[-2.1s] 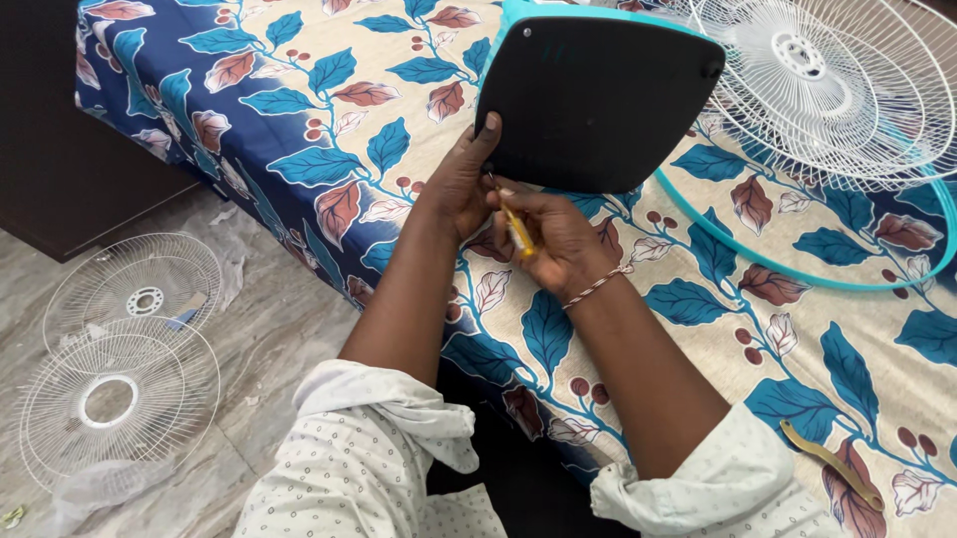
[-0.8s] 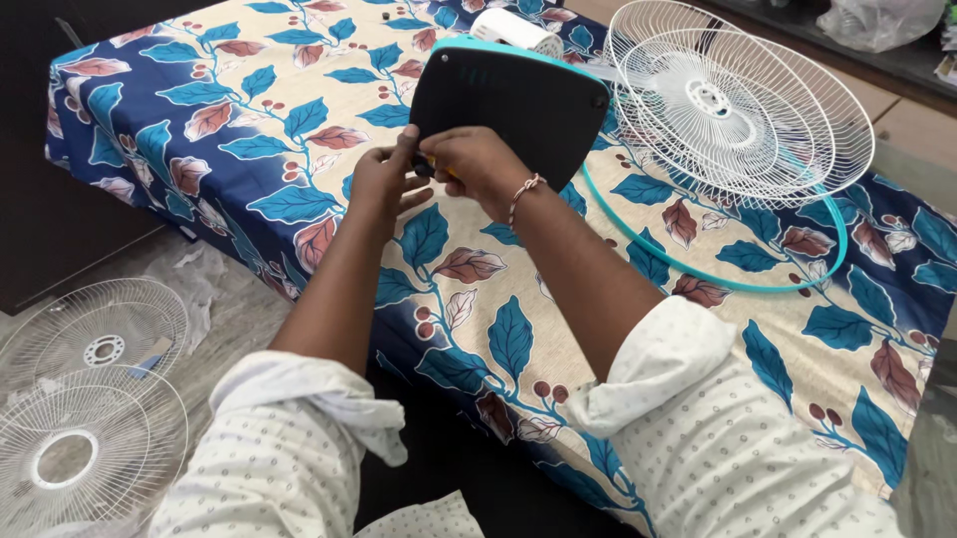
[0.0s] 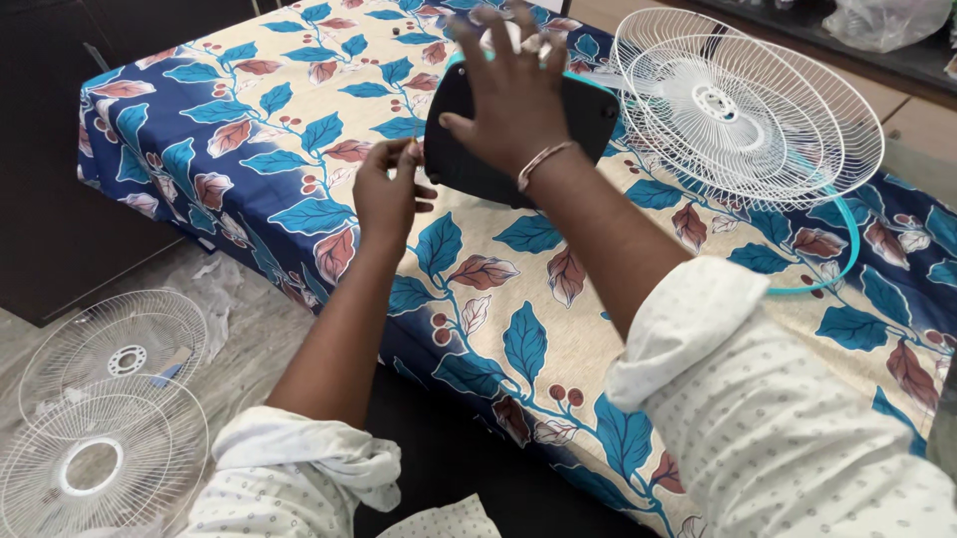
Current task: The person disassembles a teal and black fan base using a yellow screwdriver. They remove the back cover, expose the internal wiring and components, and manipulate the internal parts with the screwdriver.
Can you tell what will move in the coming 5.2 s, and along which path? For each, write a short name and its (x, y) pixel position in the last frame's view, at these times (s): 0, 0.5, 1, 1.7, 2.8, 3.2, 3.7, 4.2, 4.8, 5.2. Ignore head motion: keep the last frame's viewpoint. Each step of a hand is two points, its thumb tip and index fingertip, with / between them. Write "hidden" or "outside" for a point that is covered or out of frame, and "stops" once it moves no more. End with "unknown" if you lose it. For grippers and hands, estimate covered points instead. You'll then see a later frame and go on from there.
yellow screwdriver: (420, 157) (417, 173) (412, 186) (414, 199) (419, 213) (419, 216) (419, 218) (413, 192) (430, 182) (440, 189)
left hand: (414, 143)/(414, 142) (422, 180)/(416, 172) (416, 200)/(407, 183) (417, 205)/(409, 199) (425, 217)/(418, 219) (425, 219)/(417, 219) (425, 220)/(417, 218) (426, 204)/(402, 206) (436, 187)/(419, 192) (443, 190)/(411, 175)
right hand: (451, 121)/(458, 27) (493, 143)/(483, 57) (488, 142)/(476, 57) (479, 145)/(468, 58) stops

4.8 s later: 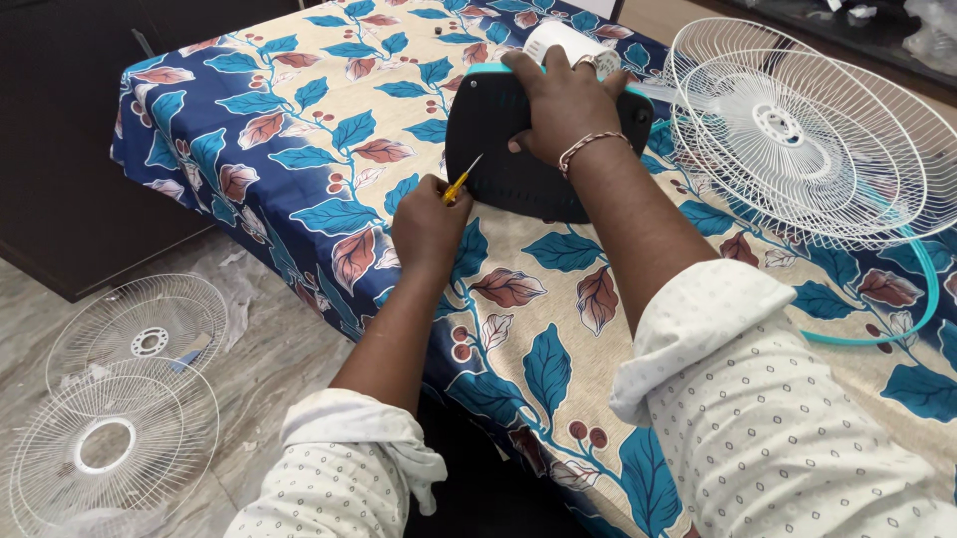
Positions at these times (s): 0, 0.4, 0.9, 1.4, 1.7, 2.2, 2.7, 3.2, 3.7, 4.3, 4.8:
yellow screwdriver: (458, 184) (467, 192) (462, 186) (464, 188) (462, 186) (463, 189) (458, 184) (526, 193) (576, 224) stops
small black rubber foot with screw: hidden hidden hidden hidden hidden hidden hidden hidden (597, 233) (638, 224) (634, 238)
left hand: (463, 190)/(445, 194) (470, 194)/(439, 176) (467, 191)/(449, 193) (462, 199)/(455, 182) (463, 191)/(450, 186) (467, 199)/(448, 194) (460, 196)/(447, 186) (528, 206)/(518, 188) (586, 236)/(580, 223) (592, 231)/(585, 228) (582, 231)/(582, 213)
right hand: (514, 149)/(510, 57) (513, 150)/(511, 59) (517, 143)/(504, 31) (534, 147)/(496, 63) (534, 150)/(510, 40) (534, 149)/(504, 62) (536, 155)/(519, 53) (586, 202)/(570, 151) (592, 248)/(597, 223) (635, 231)/(639, 233) (635, 230)/(635, 225)

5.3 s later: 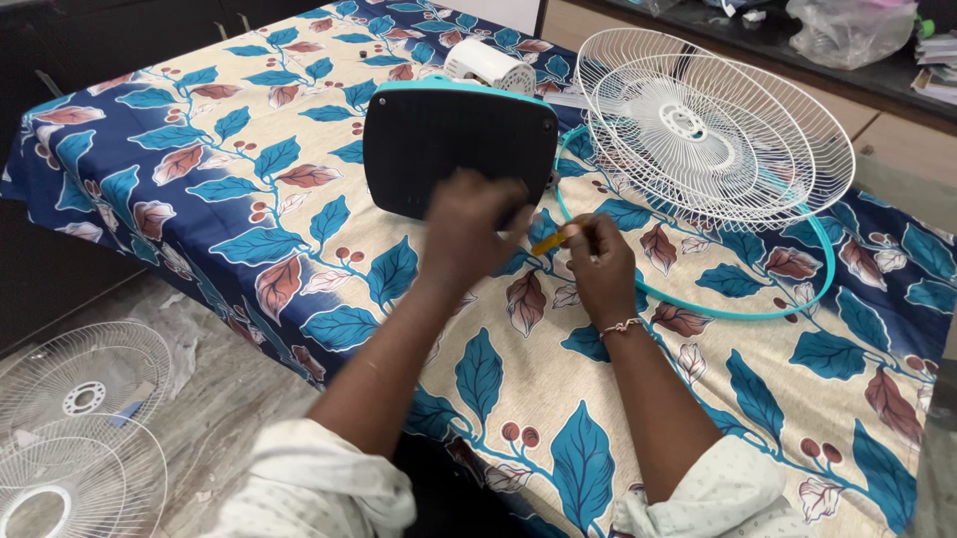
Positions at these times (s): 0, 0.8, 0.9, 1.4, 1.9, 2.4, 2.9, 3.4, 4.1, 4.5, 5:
yellow screwdriver: (550, 242) (506, 158) (462, 134) (407, 143) (405, 149) (401, 139) (405, 129) (410, 139) (401, 129) (399, 129) (414, 147)
teal and black fan base: (459, 154) (476, 158) stops
left hand: (533, 220)/(519, 191) (445, 137)/(408, 90) (441, 136)/(410, 92) (421, 141)/(406, 96) (432, 136)/(408, 95) (400, 121)/(406, 95) (430, 136)/(411, 97) (433, 140)/(409, 98) (419, 125)/(407, 97) (418, 129)/(405, 86) (411, 150)/(400, 95)
right hand: (570, 230)/(569, 229) (488, 164)/(474, 170) (451, 152)/(438, 155) (408, 149)/(399, 144) (413, 151)/(398, 144) (410, 143)/(396, 137) (410, 151)/(414, 149) (424, 133)/(417, 157) (408, 140)/(403, 136) (407, 160)/(414, 159) (409, 139)/(406, 145)

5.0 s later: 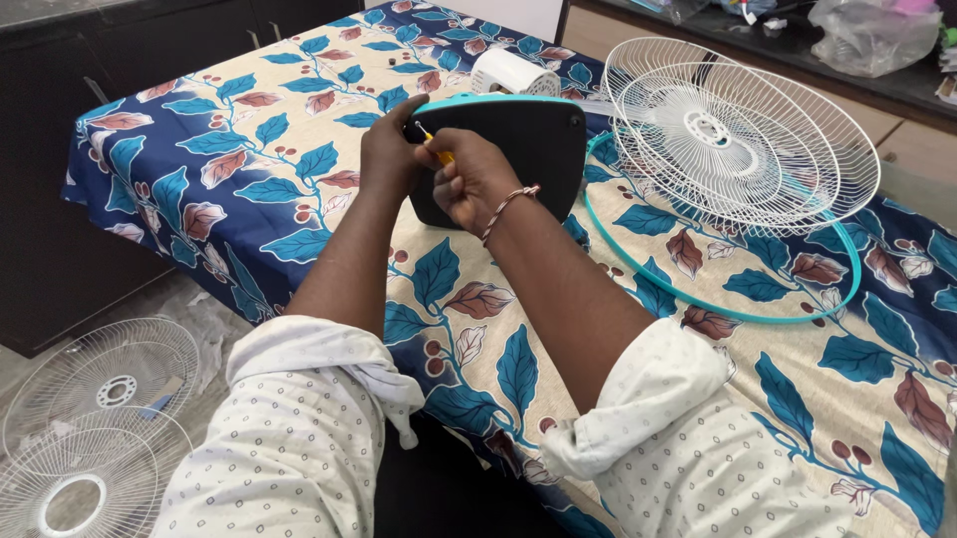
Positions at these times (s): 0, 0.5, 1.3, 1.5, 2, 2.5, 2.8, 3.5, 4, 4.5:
yellow screwdriver: (437, 146) (432, 156) (426, 156) (437, 157) (436, 155) (439, 162) (439, 168) (441, 170) (482, 110) hidden
left hand: (432, 150)/(422, 97) (413, 134)/(422, 95) (414, 129)/(425, 93) (421, 134)/(425, 94) (415, 127)/(426, 95) (421, 139)/(425, 96) (428, 139)/(426, 97) (439, 141)/(424, 94) (448, 142)/(408, 101) (428, 126)/(414, 116)
right hand: (432, 139)/(428, 145) (425, 141)/(413, 138) (421, 136)/(414, 136) (413, 130)/(411, 130) (428, 131)/(417, 128) (428, 132)/(419, 133) (422, 129)/(422, 136) (425, 141)/(421, 140) (466, 114)/(485, 92) (478, 126)/(454, 91)

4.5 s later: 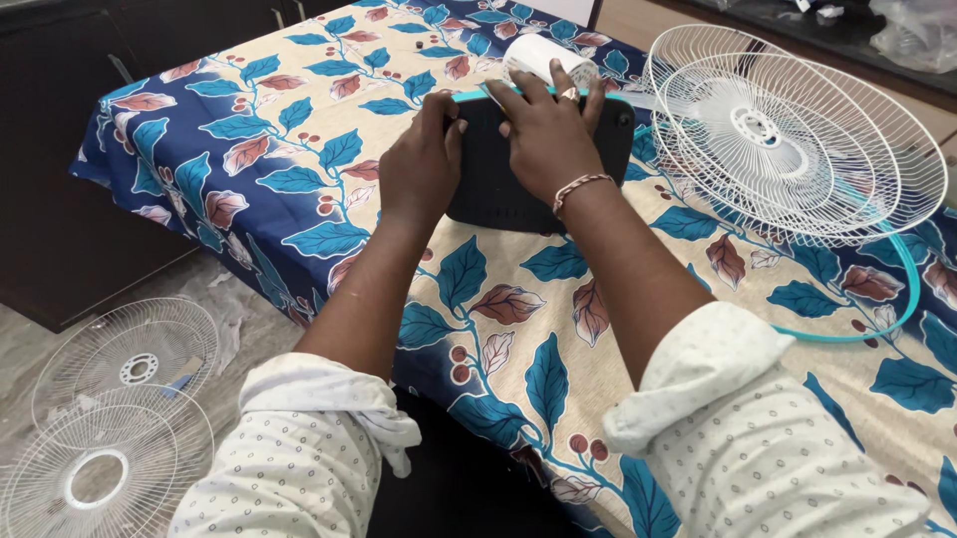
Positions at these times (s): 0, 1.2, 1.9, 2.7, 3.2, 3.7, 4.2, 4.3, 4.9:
yellow screwdriver: hidden hidden hidden hidden (508, 180) (556, 193) (639, 215) (636, 215) (653, 202)
small black rubber foot with screw: (456, 117) (451, 116) (446, 118) hidden hidden (523, 213) (616, 229) (616, 229) (617, 238)
left hand: (461, 123)/(447, 111) (457, 119)/(440, 125) (452, 117)/(441, 134) (514, 206)/(514, 215) (504, 202)/(510, 214) (515, 203)/(522, 218) (516, 204)/(523, 213) (517, 205)/(523, 215) (610, 127)/(615, 54)
right hand: (512, 123)/(488, 86) (520, 129)/(489, 90) (522, 131)/(487, 88) (519, 131)/(490, 74) (510, 199)/(503, 187) (530, 211)/(534, 198) (616, 221)/(618, 219) (616, 220)/(618, 216) (649, 215)/(648, 196)

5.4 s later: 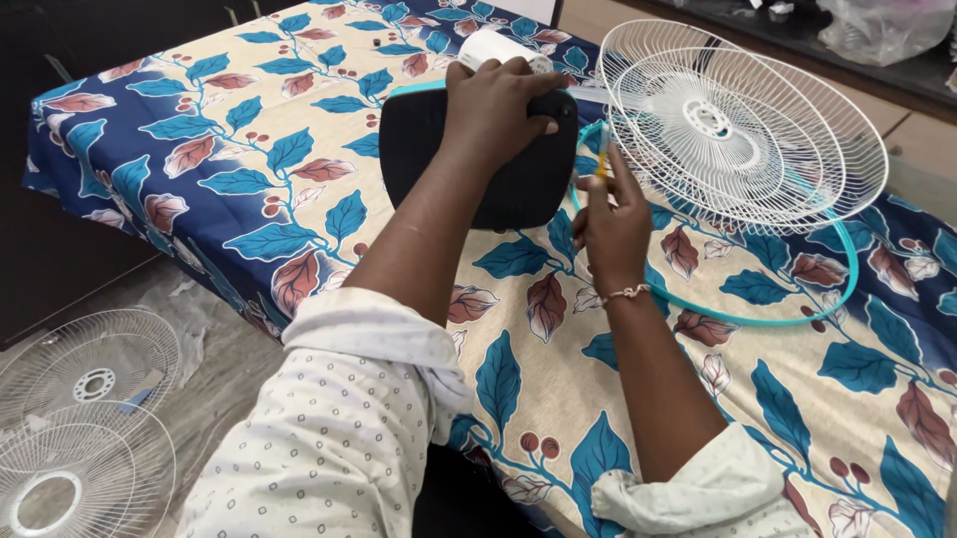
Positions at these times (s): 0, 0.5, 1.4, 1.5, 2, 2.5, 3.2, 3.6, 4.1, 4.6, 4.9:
yellow screwdriver: (603, 164) (582, 160) (577, 157) (576, 162) (570, 133) (574, 147) (575, 155) (570, 169) (592, 148) (579, 155) (576, 168)
right hand: (595, 181)/(610, 145) (590, 151)/(576, 133) (572, 142)/(552, 129) (575, 138)/(558, 134) (565, 147)/(552, 146) (567, 129)/(549, 139) (568, 123)/(549, 119) (572, 128)/(558, 122) (594, 118)/(570, 123) (589, 102)/(558, 124) (577, 140)/(552, 130)

